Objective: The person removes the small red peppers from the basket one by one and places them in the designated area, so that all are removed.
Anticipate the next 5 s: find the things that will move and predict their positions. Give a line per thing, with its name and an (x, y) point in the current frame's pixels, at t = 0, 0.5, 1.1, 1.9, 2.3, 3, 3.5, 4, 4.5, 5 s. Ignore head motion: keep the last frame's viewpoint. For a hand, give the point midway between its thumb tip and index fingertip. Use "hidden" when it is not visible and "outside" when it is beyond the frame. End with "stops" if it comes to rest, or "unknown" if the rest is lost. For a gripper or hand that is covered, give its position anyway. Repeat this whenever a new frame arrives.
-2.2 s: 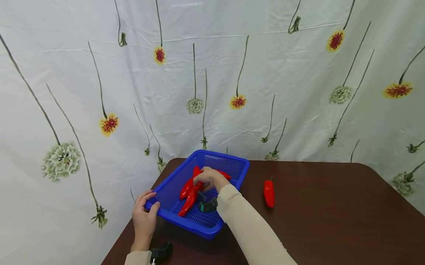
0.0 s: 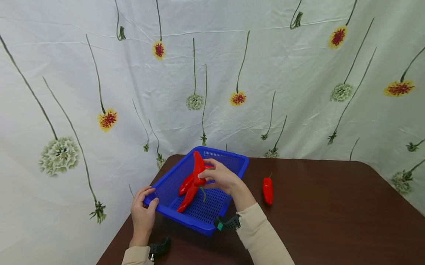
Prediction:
small red pepper: (199, 169) (204, 170) (209, 170) (225, 164) (233, 163) (243, 163) (252, 162) (259, 162) (264, 164) (274, 168)
right hand: (192, 167) (196, 169) (202, 169) (217, 164) (226, 162) (236, 162) (245, 161) (252, 161) (257, 162) (266, 165)

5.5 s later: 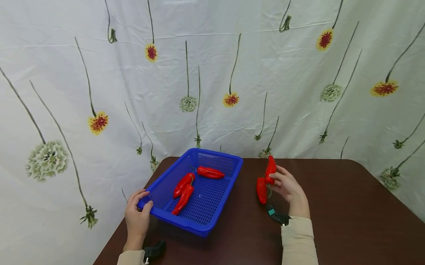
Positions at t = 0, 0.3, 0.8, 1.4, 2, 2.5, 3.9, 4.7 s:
small red pepper: (270, 170) (272, 171) (272, 173) (272, 176) (271, 179) (271, 181) (271, 185) (270, 186)
right hand: (264, 168) (265, 170) (266, 172) (266, 176) (265, 179) (264, 181) (265, 185) (264, 187)

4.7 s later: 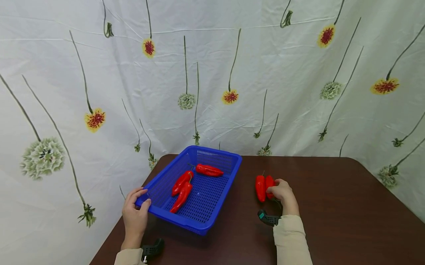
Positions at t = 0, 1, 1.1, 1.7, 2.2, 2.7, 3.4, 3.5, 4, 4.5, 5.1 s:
right hand: (263, 185) (264, 183) (265, 182) (263, 176) (258, 172) (252, 172) (239, 169) (237, 168) (232, 168) (228, 168) (218, 169)

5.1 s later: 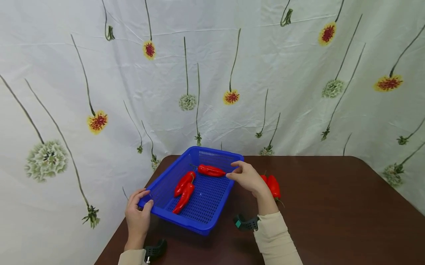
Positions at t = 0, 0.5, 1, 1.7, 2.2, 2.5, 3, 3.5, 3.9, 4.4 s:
right hand: (220, 169) (207, 166) (194, 165) (181, 167) (179, 172) (177, 174) (177, 175) (176, 178) (179, 180) (182, 184)

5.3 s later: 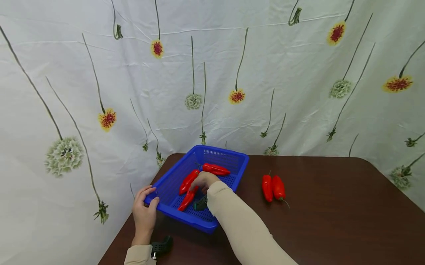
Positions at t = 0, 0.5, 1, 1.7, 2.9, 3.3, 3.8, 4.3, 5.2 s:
small red pepper: (189, 197) (189, 198) (188, 198) (186, 197) (179, 188) (178, 183) (175, 176) (176, 172) (184, 170)
right hand: (185, 185) (183, 188) (184, 188) (180, 193) (177, 179) (176, 174) (174, 166) (175, 163) (185, 161)

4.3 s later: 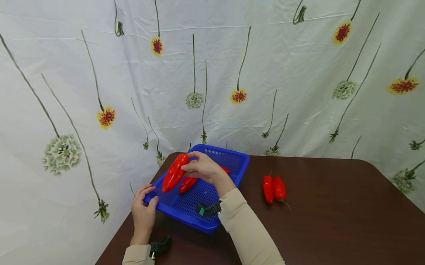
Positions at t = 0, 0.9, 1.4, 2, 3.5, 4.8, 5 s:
small red pepper: (175, 172) (184, 170) (188, 173) (193, 175) (203, 177) (222, 169) (225, 169)
right hand: (175, 162) (185, 161) (189, 162) (194, 164) (202, 166) (221, 160) (224, 159)

